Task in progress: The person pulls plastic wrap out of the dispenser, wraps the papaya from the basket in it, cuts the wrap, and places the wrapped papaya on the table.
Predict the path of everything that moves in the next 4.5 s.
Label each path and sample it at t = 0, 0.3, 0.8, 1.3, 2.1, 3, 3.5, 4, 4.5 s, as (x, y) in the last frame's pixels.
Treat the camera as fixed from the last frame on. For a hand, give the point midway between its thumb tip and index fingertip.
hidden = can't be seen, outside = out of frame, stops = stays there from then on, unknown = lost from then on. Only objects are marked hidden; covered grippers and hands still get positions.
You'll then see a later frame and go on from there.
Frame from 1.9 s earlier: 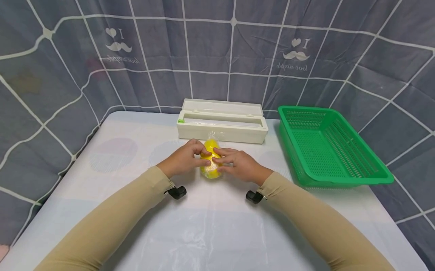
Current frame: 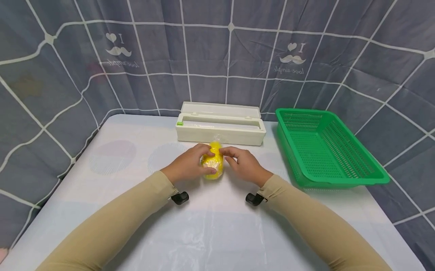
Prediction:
yellow papaya in clear plastic wrap: (214, 160) (216, 162) (218, 162) (220, 161) (221, 162) (222, 160) (224, 161) (226, 157) (224, 156)
left hand: (212, 165) (214, 167) (214, 165) (211, 157) (212, 152) (213, 147) (217, 146) (215, 163) (215, 175)
right hand: (220, 155) (223, 151) (225, 152) (226, 158) (224, 160) (222, 151) (223, 147) (228, 145) (230, 146)

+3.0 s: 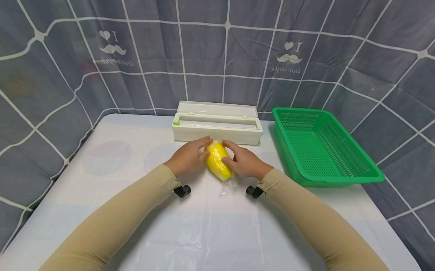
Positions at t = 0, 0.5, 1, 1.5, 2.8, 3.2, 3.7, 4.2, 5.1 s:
left hand: (209, 147) (214, 146) (212, 163) (212, 175) (210, 164) (210, 159) (209, 157) (213, 159) (217, 161)
right hand: (219, 151) (219, 147) (225, 145) (227, 146) (216, 164) (217, 162) (218, 159) (217, 159) (220, 154)

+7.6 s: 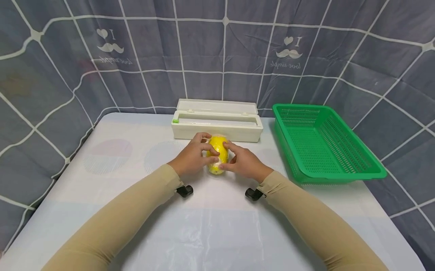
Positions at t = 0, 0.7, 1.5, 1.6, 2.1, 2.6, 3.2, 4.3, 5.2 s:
left hand: (216, 159) (216, 147) (217, 147) (217, 147) (213, 145) (214, 146) (213, 146) (212, 148) (209, 149)
right hand: (219, 155) (219, 155) (220, 149) (220, 148) (219, 150) (218, 149) (214, 148) (224, 148) (221, 158)

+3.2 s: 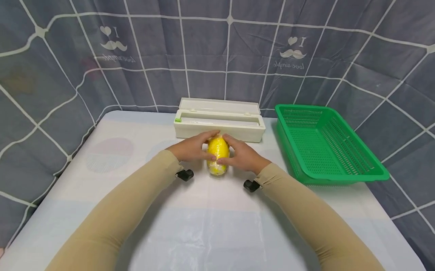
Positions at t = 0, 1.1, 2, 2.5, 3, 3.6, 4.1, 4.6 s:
left hand: (216, 146) (215, 148) (211, 148) (209, 152) (208, 155) (211, 157) stops
right hand: (216, 148) (226, 147) (224, 157) (217, 157) (219, 156) stops

